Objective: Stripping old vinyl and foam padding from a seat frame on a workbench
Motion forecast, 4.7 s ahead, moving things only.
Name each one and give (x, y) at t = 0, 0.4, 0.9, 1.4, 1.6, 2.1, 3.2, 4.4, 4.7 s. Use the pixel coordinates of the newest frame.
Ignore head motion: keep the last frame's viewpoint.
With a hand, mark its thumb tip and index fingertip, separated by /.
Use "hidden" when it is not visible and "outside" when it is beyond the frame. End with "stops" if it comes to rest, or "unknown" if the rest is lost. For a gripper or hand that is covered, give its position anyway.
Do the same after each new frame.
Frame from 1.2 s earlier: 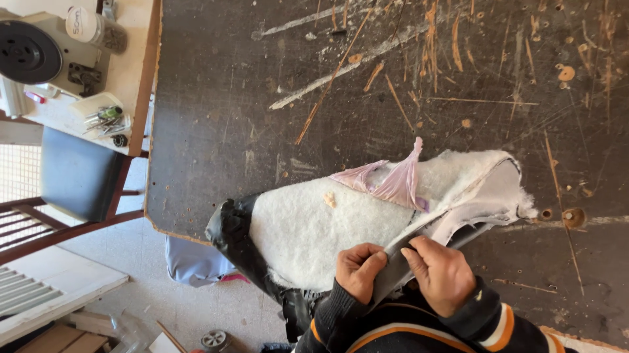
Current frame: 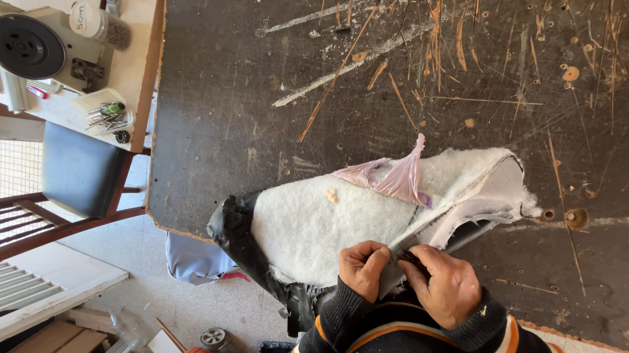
black vinyl seat cover with white padding: (371, 222) (372, 221) (372, 221) (372, 221) (372, 221) (378, 221) (375, 219) (386, 221) (389, 225)
small black thread snips: (409, 259) (412, 259) (411, 258) (410, 257) (410, 256) (424, 235) (408, 260) hidden hidden
left hand: (386, 250)/(392, 258) (387, 249)/(392, 259) (387, 249)/(392, 258) (387, 249)/(391, 259) (386, 249)/(392, 260) (391, 262)/(391, 266) (386, 255)/(390, 263) (373, 244)/(376, 242) (310, 282)/(305, 273)
right hand: (402, 262)/(410, 255) (404, 264)/(413, 256) (403, 263)/(413, 257) (402, 262)/(411, 257) (400, 261)/(407, 254) (408, 238)/(419, 236) (397, 265)/(405, 260) (483, 274)/(486, 260) (492, 268)/(494, 253)

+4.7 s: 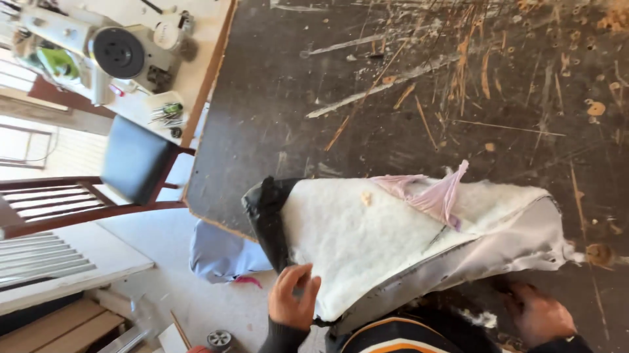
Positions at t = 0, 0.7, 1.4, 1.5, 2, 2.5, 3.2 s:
black vinyl seat cover with white padding: (398, 235) (402, 231) (394, 237) (388, 240) (370, 237) (364, 245) (402, 258)
small black thread snips: hidden (468, 321) (425, 334) (414, 340) hidden hidden outside
left hand: (317, 279)/(314, 270) outside (326, 318)/(330, 314) (322, 302)/(325, 299) (317, 285)/(322, 293) (277, 245)/(263, 263) (235, 210)/(220, 235)
right hand: (506, 302)/(510, 288) (446, 329)/(472, 327) (409, 342)/(409, 331) (390, 346)/(396, 329) (333, 319)/(344, 287) (495, 319)/(468, 315) outside

